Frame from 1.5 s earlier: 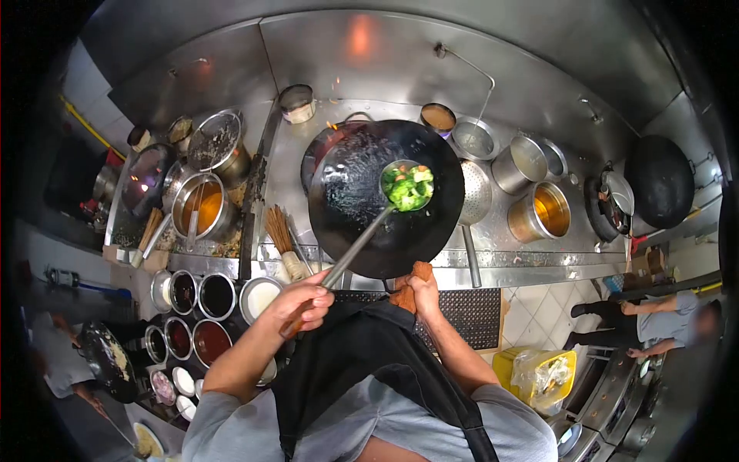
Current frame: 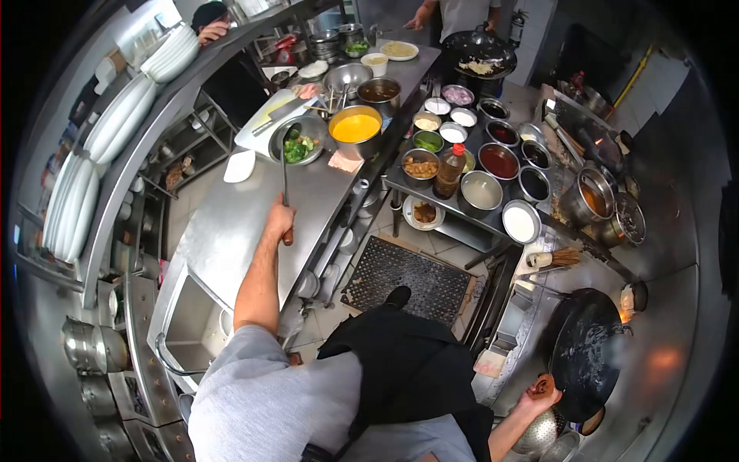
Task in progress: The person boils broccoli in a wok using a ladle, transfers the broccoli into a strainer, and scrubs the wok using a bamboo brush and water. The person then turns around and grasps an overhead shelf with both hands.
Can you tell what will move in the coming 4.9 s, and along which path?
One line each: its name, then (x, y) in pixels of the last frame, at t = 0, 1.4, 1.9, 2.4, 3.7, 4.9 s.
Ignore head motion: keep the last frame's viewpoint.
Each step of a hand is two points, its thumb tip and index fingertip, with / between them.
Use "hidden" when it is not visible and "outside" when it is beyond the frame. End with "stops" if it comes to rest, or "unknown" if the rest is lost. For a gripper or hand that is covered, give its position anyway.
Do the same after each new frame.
black wok: (587, 352) (595, 340) stops
metal ladle with wooden handle: (285, 185) (571, 441) (611, 418) (603, 344) (573, 453) (611, 344)
orange cloth: (543, 387) (372, 397) (376, 404) (380, 408) (311, 390) (491, 360)
left hand: (290, 210)/(277, 192) (556, 442)/(554, 443) (604, 407)/(602, 410) (589, 325)/(586, 327) (572, 442)/(570, 443) (567, 327)/(585, 322)
right hand: (555, 382)/(552, 377) (394, 421)/(390, 415) (366, 399)/(362, 396) (401, 409)/(399, 407) (335, 384)/(331, 381) (497, 372)/(499, 387)

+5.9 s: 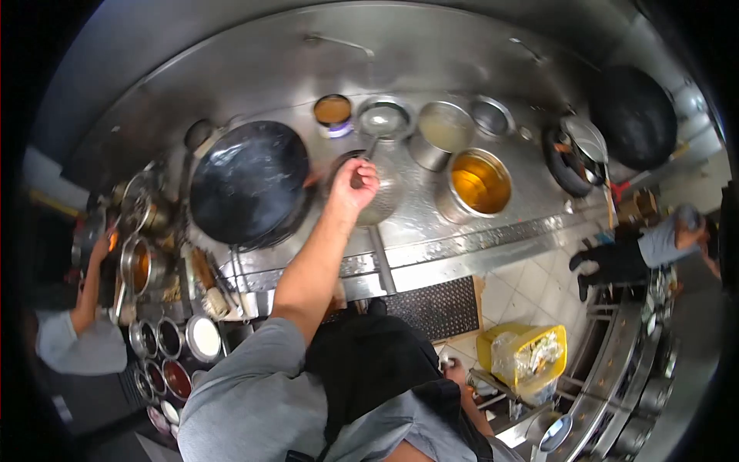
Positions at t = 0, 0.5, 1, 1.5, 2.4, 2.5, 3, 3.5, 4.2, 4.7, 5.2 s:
metal ladle with wooden handle: (371, 150) (219, 221) (178, 246) (215, 253) (215, 250) (214, 233) (206, 259) (212, 257) (184, 255) (218, 235) (444, 185)
bamboo wok brush: (206, 283) (206, 283) (207, 284) (254, 189) (264, 197) (261, 173) (255, 193) (249, 166) (258, 195) (292, 208) (477, 297)
left hand: (360, 162)/(360, 165) (192, 264)/(192, 259) (167, 305)/(169, 280) (199, 298)/(206, 283) (198, 290)/(204, 277) (207, 290)/(204, 266) (182, 292)/(186, 291) (192, 305)/(203, 292) (155, 290)/(155, 289) (220, 315)/(220, 311) (396, 252)/(399, 228)
right hand: (442, 363)/(450, 358) (233, 298)/(233, 284) (205, 299)/(211, 296) (250, 228)/(254, 197) (265, 201)/(266, 181) (260, 193)/(262, 170) (255, 204)/(257, 184) (245, 185)/(250, 165) (255, 207)/(263, 188) (295, 259)/(308, 238) (466, 345)/(480, 334)

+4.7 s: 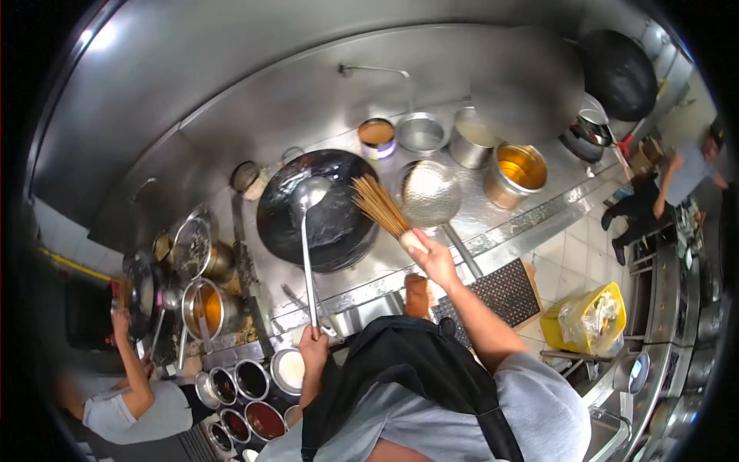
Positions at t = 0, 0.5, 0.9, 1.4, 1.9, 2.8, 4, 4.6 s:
metal ladle with wooden handle: (307, 256) (498, 170) (519, 176) (520, 182) stops
bamboo wok brush: (386, 213) (554, 256) (564, 255) (376, 199) (310, 181) (337, 186) (304, 243) (296, 213)
left hand: (323, 335)/(321, 331) (486, 228)/(482, 209) (514, 225)/(514, 201) (378, 256)/(354, 233) (309, 205)/(303, 200) (335, 208)/(332, 202) (292, 259)/(295, 248) (292, 230)/(290, 223)
right hand: (411, 250)/(415, 230) (557, 294)/(563, 283) (566, 293)/(573, 281) (402, 269)/(396, 243) (332, 269)/(329, 265) (337, 269)/(334, 267) stops

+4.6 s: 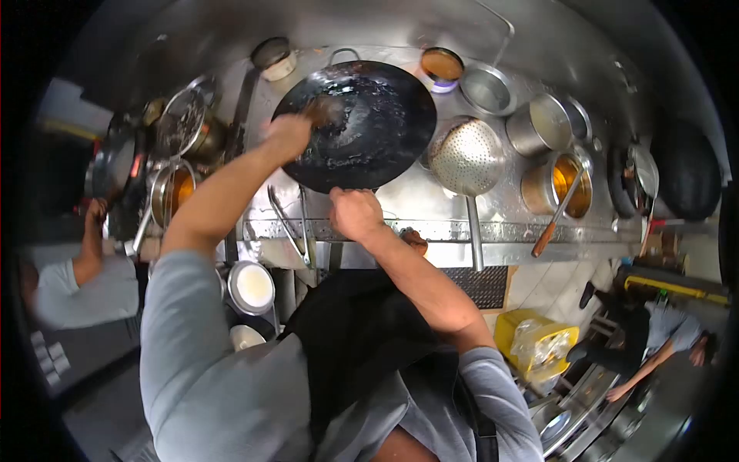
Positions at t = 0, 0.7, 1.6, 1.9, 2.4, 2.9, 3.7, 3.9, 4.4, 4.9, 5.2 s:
black wok: (353, 126) (346, 125) (349, 142) (356, 122) (342, 130) (349, 118) stops
metal ladle with wooden handle: (565, 202) (565, 202) (565, 202) (565, 202) (565, 202) (564, 199) (509, 119) (517, 126) (458, 204) (488, 146) (514, 130)
bamboo wok brush: (316, 115) (315, 96) (248, 174) (263, 212) (269, 219) stops
left hand: (304, 137)/(305, 127) (307, 121)/(307, 116) (252, 224)/(232, 205) (284, 244)/(264, 231) (321, 271)/(316, 255) (323, 266)/(322, 263) (341, 293)/(342, 291) (353, 264)/(353, 259) (349, 206)/(348, 199) (326, 239)/(329, 226) (309, 278)/(310, 270)
right hand: (339, 208)/(341, 204) (336, 205)/(340, 202) (337, 231)/(356, 231) (347, 213)/(365, 220) (324, 214)/(330, 211) (542, 216)/(541, 221) (516, 129)/(512, 128) (539, 144)/(527, 141) (502, 265)/(469, 245) (491, 217)/(493, 197) (516, 160)/(518, 154)

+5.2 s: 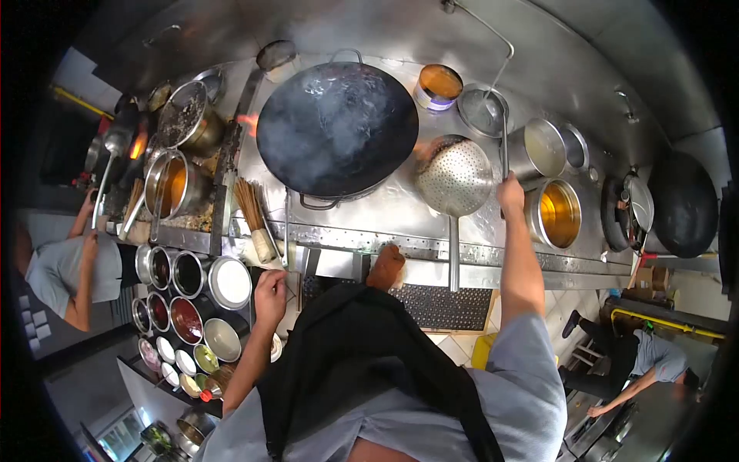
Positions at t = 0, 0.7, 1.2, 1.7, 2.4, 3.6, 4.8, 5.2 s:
metal ladle with wooden handle: (505, 154) (493, 177) (395, 230) (556, 248) (552, 240) stops
bamboo wok brush: (254, 219) (252, 214) (253, 214) (265, 164) (323, 149) (338, 139) (305, 164) (375, 139)
left hand: (282, 281)/(284, 273) (268, 247)/(251, 230) (268, 251)/(243, 230) (249, 229)/(235, 197) (309, 167)/(312, 154) (312, 169)/(320, 146) (277, 169)/(294, 148) (347, 172)/(353, 144)
right hand: (503, 184)/(507, 178) (525, 215)/(502, 205) (419, 295)/(418, 270) (530, 272)/(541, 266) (321, 231)/(324, 205) (312, 211)/(314, 211) stops

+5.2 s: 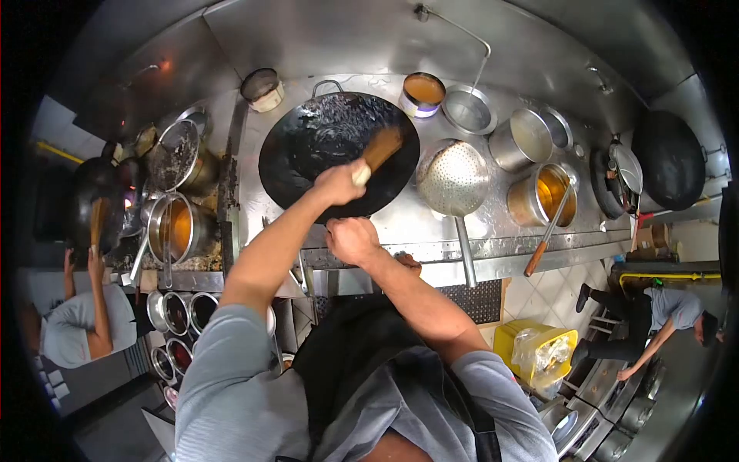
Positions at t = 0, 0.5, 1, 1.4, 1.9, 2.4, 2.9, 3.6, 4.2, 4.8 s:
black wok: (338, 156) (334, 156) (333, 196) (343, 189) (345, 185) (337, 170) (332, 157) stops
bamboo wok brush: (376, 155) (377, 147) (240, 170) (263, 250) (269, 256) stops
left hand: (357, 190)/(358, 163) (353, 184)/(356, 154) (235, 218)/(222, 190) (283, 282)/(268, 268) (314, 342)/(312, 333) (411, 410)/(409, 403) (419, 411)/(415, 407) (372, 406)/(372, 403) (396, 420)/(395, 418) (393, 418)/(391, 416)
right hand: (331, 234)/(338, 234) (330, 234)/(337, 232) (345, 285)/(354, 284) (371, 260)/(384, 263) (378, 253)/(393, 250) (361, 251)/(367, 243) (353, 280)/(347, 270) (423, 284)/(424, 288) (399, 263)/(392, 266) (398, 265)/(392, 267)

